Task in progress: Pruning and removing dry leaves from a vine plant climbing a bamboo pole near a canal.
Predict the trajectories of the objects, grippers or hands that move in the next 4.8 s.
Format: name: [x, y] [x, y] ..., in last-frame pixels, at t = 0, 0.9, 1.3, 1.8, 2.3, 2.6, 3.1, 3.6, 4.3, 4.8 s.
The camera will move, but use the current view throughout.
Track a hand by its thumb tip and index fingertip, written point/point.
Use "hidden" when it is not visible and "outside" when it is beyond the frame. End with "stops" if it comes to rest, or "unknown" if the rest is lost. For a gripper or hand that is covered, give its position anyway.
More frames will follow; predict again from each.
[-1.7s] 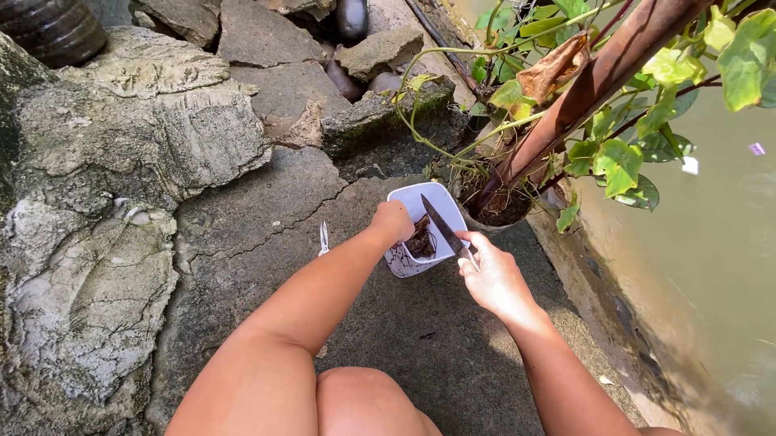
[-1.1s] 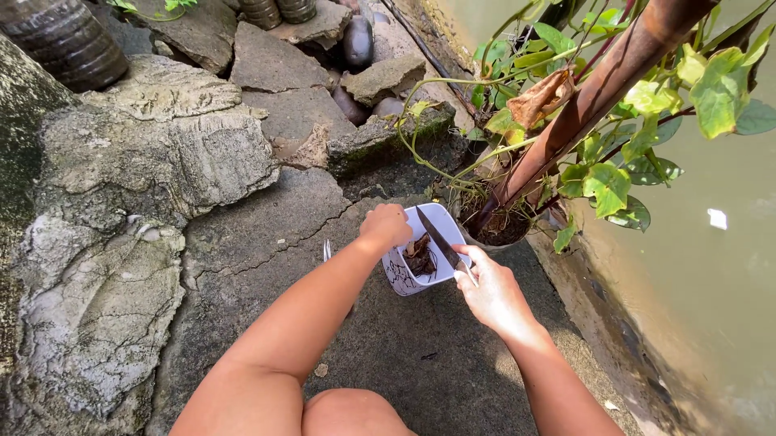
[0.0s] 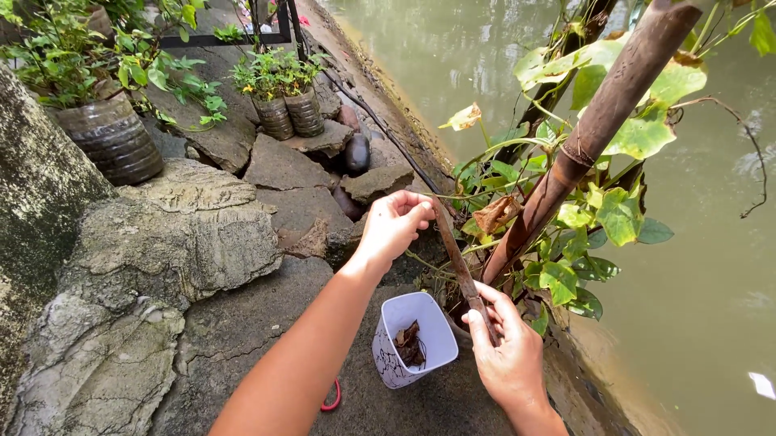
rusty knife: [464, 279] [549, 223] [537, 231] [531, 220] [528, 188] [530, 201] [472, 285] [460, 322] [455, 328] [467, 327]
large curled brown dry leaf: [496, 214] [496, 214] hidden hidden hidden [474, 247] [437, 287] [422, 323] [414, 349] [423, 360]
left hand: [429, 204]/[431, 205] [514, 167]/[511, 163] [505, 165]/[496, 167] [509, 165]/[499, 166] [524, 175]/[514, 175] [496, 192]/[487, 188] [441, 247]/[439, 251] [429, 294]/[428, 297] [417, 302]/[415, 307] [429, 286]/[425, 290]
right hand: [472, 313]/[475, 285] [548, 259]/[568, 217] [537, 266]/[553, 224] [527, 251]/[544, 211] [518, 222]/[542, 181] [520, 239]/[548, 202] [475, 312]/[482, 275] [464, 347]/[464, 311] [462, 353]/[460, 320] [474, 353]/[473, 317]

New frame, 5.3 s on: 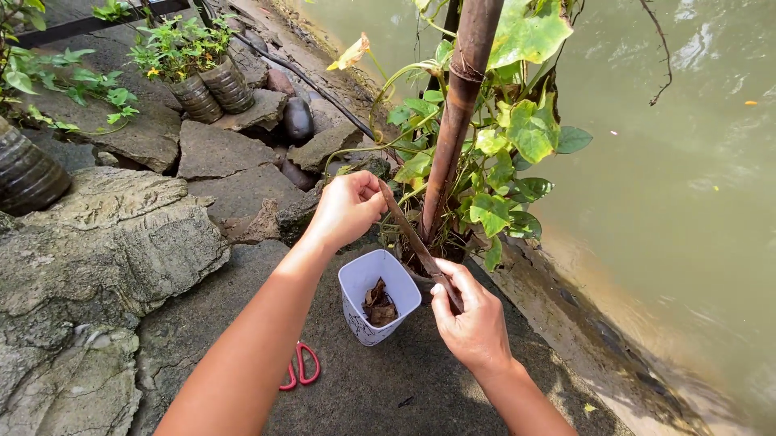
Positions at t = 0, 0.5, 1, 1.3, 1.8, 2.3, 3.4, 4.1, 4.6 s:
rusty knife: [426, 258] [438, 253] [442, 251] [443, 248] [435, 248] [422, 262] [403, 312] [401, 301] [405, 272]
small dark shriveled leaf: hidden hidden hidden hidden [413, 160] [374, 204] [367, 290] hidden hidden
left hand: [382, 196]/[384, 198] [419, 163]/[421, 157] [433, 154]/[437, 147] [420, 151]/[419, 147] [396, 135]/[393, 138] [368, 170]/[365, 173] [363, 270]/[362, 273] [348, 244]/[353, 241] [358, 184]/[365, 176]
right hand: [436, 288]/[436, 260] [450, 292]/[454, 264] [452, 289]/[458, 264] [453, 286]/[460, 263] [446, 288]/[452, 263] [435, 295]/[436, 268] [419, 334]/[414, 320] [417, 326]/[412, 305] [413, 306]/[417, 279]

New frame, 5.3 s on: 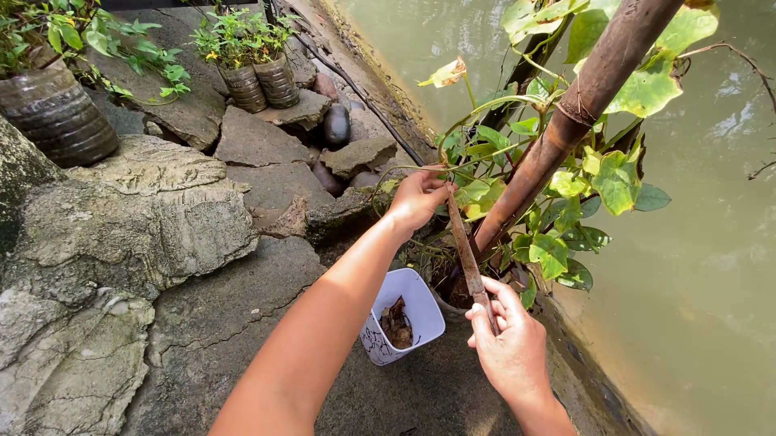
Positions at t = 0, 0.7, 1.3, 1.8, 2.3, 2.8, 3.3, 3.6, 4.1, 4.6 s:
rusty knife: [470, 269] [469, 259] [463, 267] [459, 301] [455, 326] [451, 335] [464, 345] [484, 334] [517, 320] [539, 314]
left hand: [453, 188]/[448, 170] [436, 194]/[435, 192] [438, 200]/[438, 199] [427, 233]/[425, 234] [407, 277]/[405, 278] [404, 290]/[405, 291] [415, 304]/[417, 306] [433, 276]/[428, 280] [467, 227]/[464, 229] [464, 196]/[463, 197]
right hand: [475, 307]/[478, 281] [473, 288]/[475, 255] [471, 293]/[469, 262] [468, 328]/[465, 298] [465, 349]/[457, 323] [461, 355]/[451, 330] [475, 366]/[464, 341] [498, 360]/[486, 335] [535, 346]/[524, 317] [556, 349]/[550, 314]

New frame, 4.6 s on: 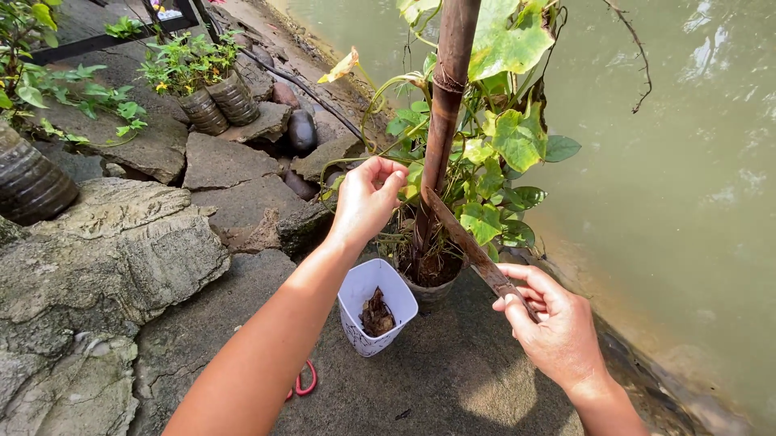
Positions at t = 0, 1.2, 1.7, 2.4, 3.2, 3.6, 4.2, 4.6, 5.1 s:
rusty knife: [487, 270] [486, 259] [483, 253] [483, 261] [485, 303] [481, 321] [478, 326] [485, 316] [487, 309]
tan ribbed dry leaf: hidden hidden hidden hidden [403, 225] [365, 283] [393, 300] hidden hidden
left hand: [401, 172]/[403, 173] [429, 184]/[432, 173] [426, 185]/[424, 181] [414, 157]/[412, 158] [375, 225]/[374, 229] [376, 258]/[375, 262] [385, 288]/[385, 287] [385, 307]/[389, 305] [443, 288]/[442, 273]
right hand: [507, 299]/[498, 269] [495, 288]/[496, 255] [485, 275]/[488, 240] [492, 292]/[492, 259] [500, 321]/[491, 299] [493, 339]/[486, 319] [488, 340]/[481, 325] [493, 334]/[487, 314] [494, 327]/[486, 306]

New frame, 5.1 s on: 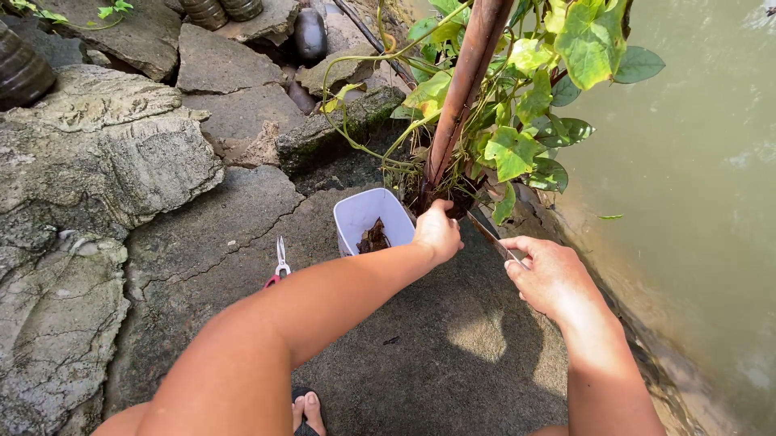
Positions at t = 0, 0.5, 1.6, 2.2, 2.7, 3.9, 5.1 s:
left hand: [453, 223]/[454, 208] [455, 212]/[452, 193] [455, 203]/[458, 203] [449, 204]/[449, 205] [386, 215]/[385, 217] [458, 253]/[454, 211] [394, 244]/[389, 226]
right hand: [506, 267]/[500, 245] [509, 264]/[504, 239] [502, 251]/[495, 226] [512, 258]/[504, 232] [508, 279]/[499, 261] [515, 272]/[505, 253] [504, 272]/[495, 256]

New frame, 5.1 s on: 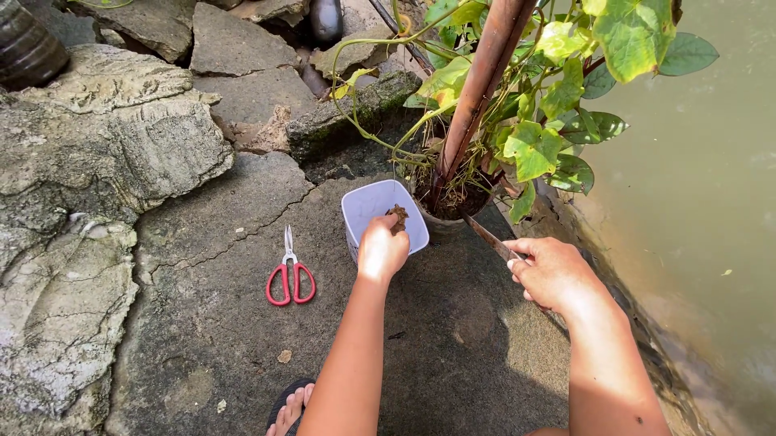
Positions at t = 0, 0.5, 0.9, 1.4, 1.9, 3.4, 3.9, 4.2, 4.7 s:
rusty knife: [504, 252] [509, 253] [514, 252] [518, 251] [529, 249] [602, 226] [662, 203] [705, 175] outside
left hand: [399, 233]/[395, 215] [403, 234]/[402, 228] [412, 213]/[405, 212] [411, 206]/[403, 211] [451, 192]/[446, 198] [479, 99]/[473, 107] [596, 109]/[590, 110] [675, 70]/[689, 22] [696, 22]/outside
right hand: [509, 265]/[500, 248] [513, 265]/[504, 249] [527, 267]/[514, 247] [532, 269]/[521, 245] [531, 263]/[524, 241] [624, 263]/[617, 216] [671, 237]/[681, 197] [711, 208]/[725, 170] outside

